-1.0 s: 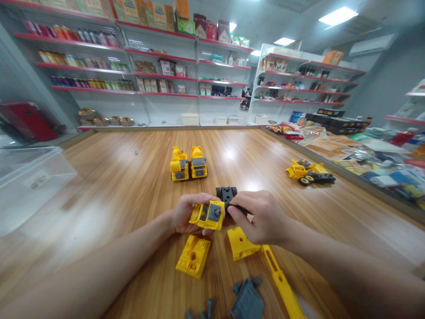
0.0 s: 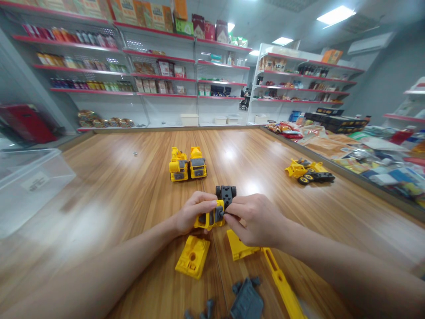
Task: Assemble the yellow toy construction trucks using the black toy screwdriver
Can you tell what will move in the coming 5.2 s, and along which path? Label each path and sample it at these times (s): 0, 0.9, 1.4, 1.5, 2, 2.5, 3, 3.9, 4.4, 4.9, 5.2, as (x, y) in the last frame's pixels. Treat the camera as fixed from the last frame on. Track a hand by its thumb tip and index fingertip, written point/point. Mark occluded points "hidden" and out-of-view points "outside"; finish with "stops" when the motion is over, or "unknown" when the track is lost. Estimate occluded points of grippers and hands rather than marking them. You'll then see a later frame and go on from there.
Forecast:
yellow toy truck cab: (210, 216) (211, 216) (211, 216) (211, 215) (212, 212) (211, 206) stops
left hand: (217, 203)/(218, 214) (219, 206)/(217, 215) (221, 210)/(219, 214) (220, 210)/(219, 213) (222, 216)/(218, 215) stops
right hand: (229, 217)/(235, 222) (230, 217)/(232, 221) (232, 219)/(230, 217) (230, 219)/(231, 218) (229, 218)/(230, 215) (231, 213)/(230, 212) (230, 209)/(232, 213) (230, 211)/(234, 216) stops

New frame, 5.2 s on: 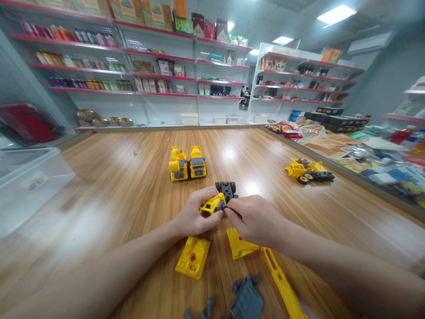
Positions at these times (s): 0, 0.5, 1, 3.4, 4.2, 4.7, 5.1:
yellow toy truck cab: (212, 206) (213, 205) (212, 206) (207, 202) (216, 201) (209, 190) (214, 202)
black toy screwdriver: (233, 210) (234, 212) (234, 211) hidden (238, 206) (239, 207) (239, 285)
left hand: (223, 213)/(219, 210) (223, 212)/(218, 210) (223, 212)/(219, 210) (212, 201)/(216, 198) (208, 189)/(222, 191) (207, 185)/(214, 184) (211, 195)/(218, 192)
right hand: (229, 212)/(234, 217) (230, 213)/(234, 217) (230, 214)/(232, 216) (233, 313)/outside (220, 217)/(227, 190) (222, 212)/(229, 197) outside/(236, 290)

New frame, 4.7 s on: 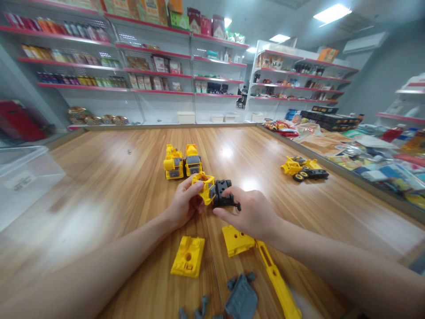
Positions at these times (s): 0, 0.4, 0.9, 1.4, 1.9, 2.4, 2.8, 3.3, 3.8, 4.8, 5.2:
yellow toy truck cab: (205, 189) (209, 200) (210, 200) (209, 201) (205, 199) (207, 198) (208, 200) (209, 199) (209, 198) (208, 205) (209, 206)
black toy screwdriver: (234, 205) (233, 283) (227, 289) (221, 266) (239, 192) (238, 201) (235, 200) (236, 199) (238, 197) (236, 204) (237, 205)
grey toy cab roof: (242, 297) (242, 297) (238, 308) (212, 288) (223, 199) (220, 195) (220, 196) (221, 193) (220, 193) (219, 203) (219, 204)
left hand: (202, 183)/(209, 183) (206, 193)/(214, 190) (207, 193)/(214, 191) (207, 194)/(215, 191) (203, 191)/(217, 192) (210, 195)/(214, 192) (213, 202)/(216, 192) (215, 201)/(217, 193) (218, 203)/(217, 195) (217, 214)/(217, 201) (217, 216)/(219, 197)
right hand: (218, 210)/(224, 195) outside/(230, 287) (234, 301)/(235, 290) (219, 275)/(215, 268) (229, 192)/(227, 192) (219, 206)/(220, 183) (217, 206)/(217, 185) (217, 207)/(221, 185) (219, 205)/(221, 184) (217, 216)/(218, 194) (219, 216)/(217, 195)

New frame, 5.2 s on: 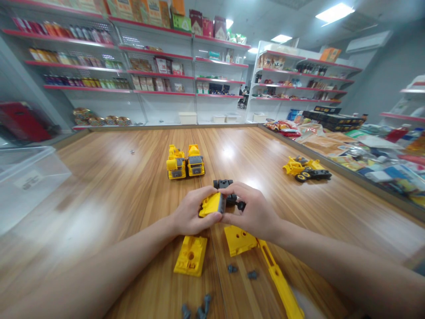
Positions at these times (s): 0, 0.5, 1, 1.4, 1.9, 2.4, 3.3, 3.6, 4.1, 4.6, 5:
yellow toy truck cab: (211, 206) (207, 206) (212, 209) (211, 212) (212, 213) (212, 214) (207, 226) (205, 228) stops
black toy screwdriver: (239, 205) (229, 222) (225, 274) (242, 207) (242, 204) (240, 205) (236, 208) (231, 213) stops
grey toy cab roof: (222, 204) (211, 206) (214, 212) (210, 213) (210, 217) (210, 219) (205, 225) stops
grey toy screw: (232, 269) (232, 269) (225, 231) (219, 205) (219, 204) (217, 205) (216, 208) (217, 211) stops
left hand: (219, 216)/(221, 197) (214, 198)/(213, 200) (222, 222)/(226, 206) (216, 216)/(224, 211) (221, 219)/(227, 209) (220, 213)/(228, 210) (219, 215)/(215, 222) (217, 217)/(219, 224) (217, 217)/(221, 226) stops
right hand: (221, 216)/(219, 194) (218, 250)/(221, 225) (233, 282)/(233, 276) (227, 208)/(218, 204) (226, 206)/(220, 198) (224, 206)/(220, 205) (226, 210)/(226, 212) (225, 215)/(222, 216) stops

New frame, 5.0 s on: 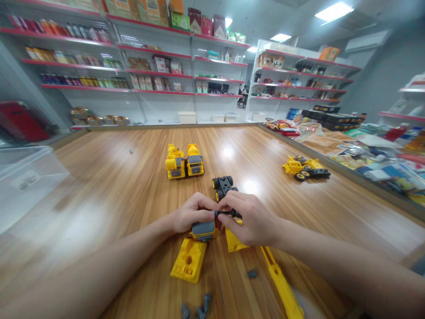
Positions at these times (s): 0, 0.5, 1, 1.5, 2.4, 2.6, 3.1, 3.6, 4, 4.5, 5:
yellow toy truck cab: (205, 229) (204, 229) (202, 220) (201, 217) (203, 222) stops
black toy screwdriver: (232, 213) (233, 210) (233, 200) (230, 199) (234, 205) (234, 206) (234, 208) stops
grey toy cab roof: (204, 228) (204, 226) (201, 216) (200, 211) (203, 219) (204, 218) (203, 221) stops
grey toy screw: (216, 213) (216, 212) (212, 202) (209, 202) (213, 208) stops
left hand: (217, 217)/(219, 227) (218, 214)/(219, 226) (213, 203)/(215, 216) (210, 197)/(215, 215) (215, 203)/(216, 219) (216, 203)/(217, 219) (218, 207)/(216, 223) stops
right hand: (224, 217)/(222, 214) (230, 214)/(222, 205) (230, 206)/(227, 193) (229, 205)/(224, 197) (222, 206)/(224, 212) (223, 209)/(221, 208) (218, 210)/(223, 216) (222, 212)/(222, 211) (223, 210)/(219, 211) (223, 211)/(221, 215) (224, 213)/(222, 210)

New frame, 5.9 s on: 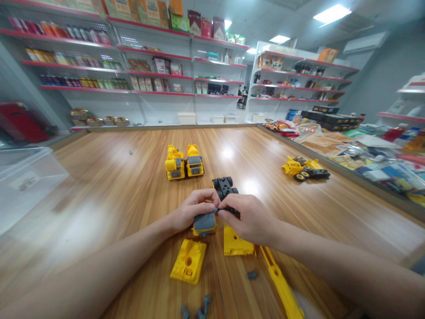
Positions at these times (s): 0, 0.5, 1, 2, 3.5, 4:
yellow toy truck cab: (205, 224) (213, 199) (216, 202) (226, 188) stops
black toy screwdriver: (231, 211) (234, 205) (236, 208) (240, 191) hidden hidden
grey toy cab roof: (205, 221) (210, 195) (213, 200) (227, 180) (230, 184) (228, 185)
black wheeled toy chassis: (224, 188) (224, 188) (224, 188) (226, 199) (219, 199) (218, 198)
left hand: (217, 208)/(215, 208) (209, 182)/(212, 185) (208, 186)/(215, 188) (216, 193)/(220, 189) (216, 202)/(223, 189) (217, 202)/(221, 191)
right hand: (223, 214)/(221, 214) (217, 214)/(222, 192) (217, 216)/(220, 193) (226, 192)/(229, 184) (230, 196)/(228, 184) (229, 197)/(225, 186)

